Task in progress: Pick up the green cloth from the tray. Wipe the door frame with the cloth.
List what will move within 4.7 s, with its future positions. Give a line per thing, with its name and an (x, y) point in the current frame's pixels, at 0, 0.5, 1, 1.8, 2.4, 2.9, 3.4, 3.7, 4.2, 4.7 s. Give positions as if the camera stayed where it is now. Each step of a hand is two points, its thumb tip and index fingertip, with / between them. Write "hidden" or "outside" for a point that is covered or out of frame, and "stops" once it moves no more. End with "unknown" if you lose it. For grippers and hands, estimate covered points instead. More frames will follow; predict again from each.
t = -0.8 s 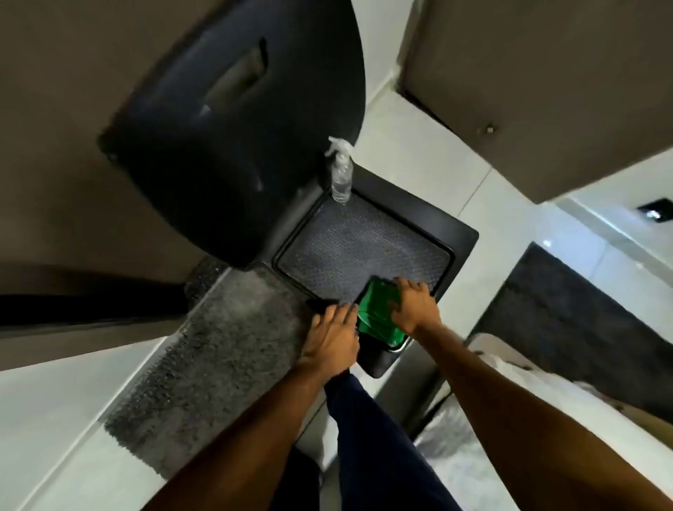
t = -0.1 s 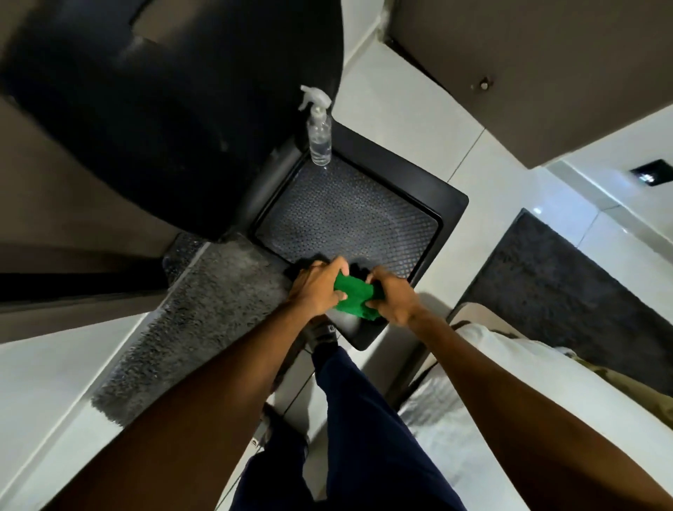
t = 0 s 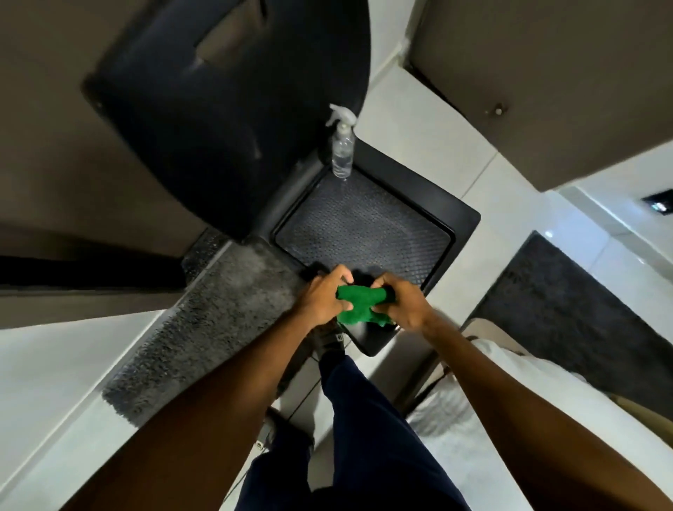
green folded cloth: (364, 305) (138, 349) hidden hidden hidden hidden hidden hidden hidden hidden
left hand: (350, 307)/(349, 282) (86, 329)/(54, 324) unknown
right hand: (377, 310)/(376, 293) (157, 328)/(164, 289) unknown

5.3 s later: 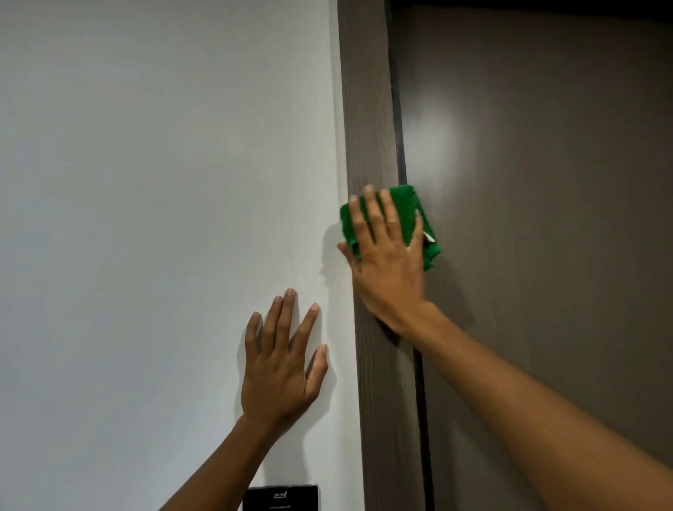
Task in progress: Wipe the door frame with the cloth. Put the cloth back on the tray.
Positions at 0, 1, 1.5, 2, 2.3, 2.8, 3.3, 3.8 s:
green folded cloth: (388, 228) (386, 235) (400, 378) (402, 444) (416, 454) outside hidden hidden
left hand: (321, 350)/(308, 305) (324, 348)/(315, 306) (322, 425)/(311, 377) (371, 442)/(353, 406) (395, 466)/(374, 432) outside unknown
right hand: (344, 242)/(358, 198) (344, 256)/(357, 212) (354, 396)/(374, 349) (398, 458)/(382, 405) (417, 467)/(442, 399) outside unknown

